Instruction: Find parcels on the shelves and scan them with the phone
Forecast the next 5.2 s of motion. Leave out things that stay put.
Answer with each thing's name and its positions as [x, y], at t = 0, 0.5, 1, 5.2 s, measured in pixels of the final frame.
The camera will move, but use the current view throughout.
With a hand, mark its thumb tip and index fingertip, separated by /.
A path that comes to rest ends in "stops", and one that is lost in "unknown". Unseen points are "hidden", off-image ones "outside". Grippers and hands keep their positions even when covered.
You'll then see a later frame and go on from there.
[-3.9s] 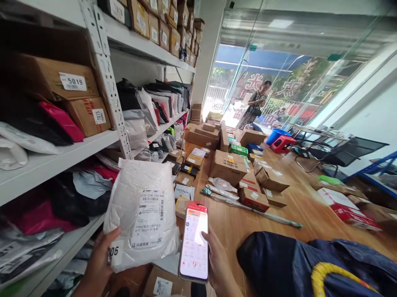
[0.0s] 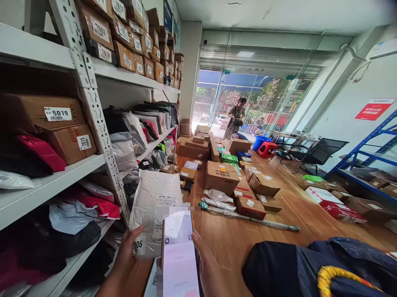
white plastic mailer bag: [154, 210] [154, 212] [157, 215] [305, 155]
smartphone: [180, 256] [175, 260] [175, 267] [333, 165]
left hand: [143, 226]/[141, 223] [145, 230]/[141, 228] [143, 233]/[141, 229] [305, 153]/[299, 152]
right hand: [192, 233]/[182, 230] [189, 230]/[175, 227] [185, 236]/[179, 230] [341, 161]/[337, 165]

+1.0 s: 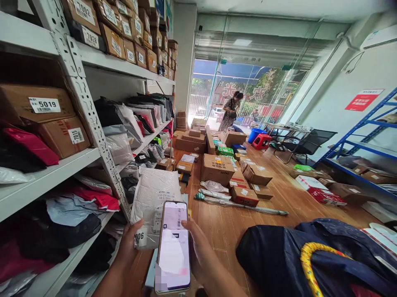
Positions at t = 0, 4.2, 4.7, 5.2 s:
white plastic mailer bag: [155, 205] [296, 144] [310, 147] [329, 147]
smartphone: [173, 247] [320, 153] [338, 155] [362, 156]
left hand: [143, 221]/[141, 217] [295, 143]/[290, 143] [306, 144]/[301, 145] [329, 146]/[322, 146]
right hand: [182, 219]/[176, 215] [328, 150]/[324, 153] [346, 152]/[341, 155] [371, 154]/[361, 155]

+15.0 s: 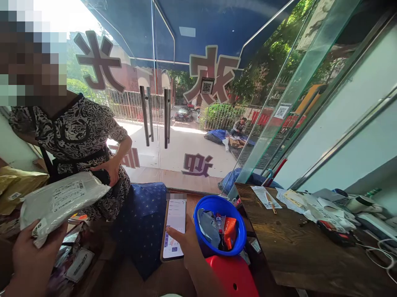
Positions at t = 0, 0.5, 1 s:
white plastic mailer bag: hidden [73, 197] [83, 183]
smartphone: [175, 227] [171, 229] [165, 220]
right hand: [167, 229]/[173, 215] [180, 235]/[174, 211] [165, 243]/[169, 204]

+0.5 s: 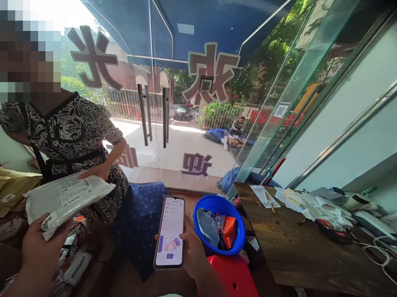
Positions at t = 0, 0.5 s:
white plastic mailer bag: [67, 200] [78, 185]
smartphone: [171, 232] [164, 223]
left hand: [77, 219]/[68, 213] [93, 221]/[95, 219]
right hand: [180, 239]/[173, 213] [164, 247]/[168, 206]

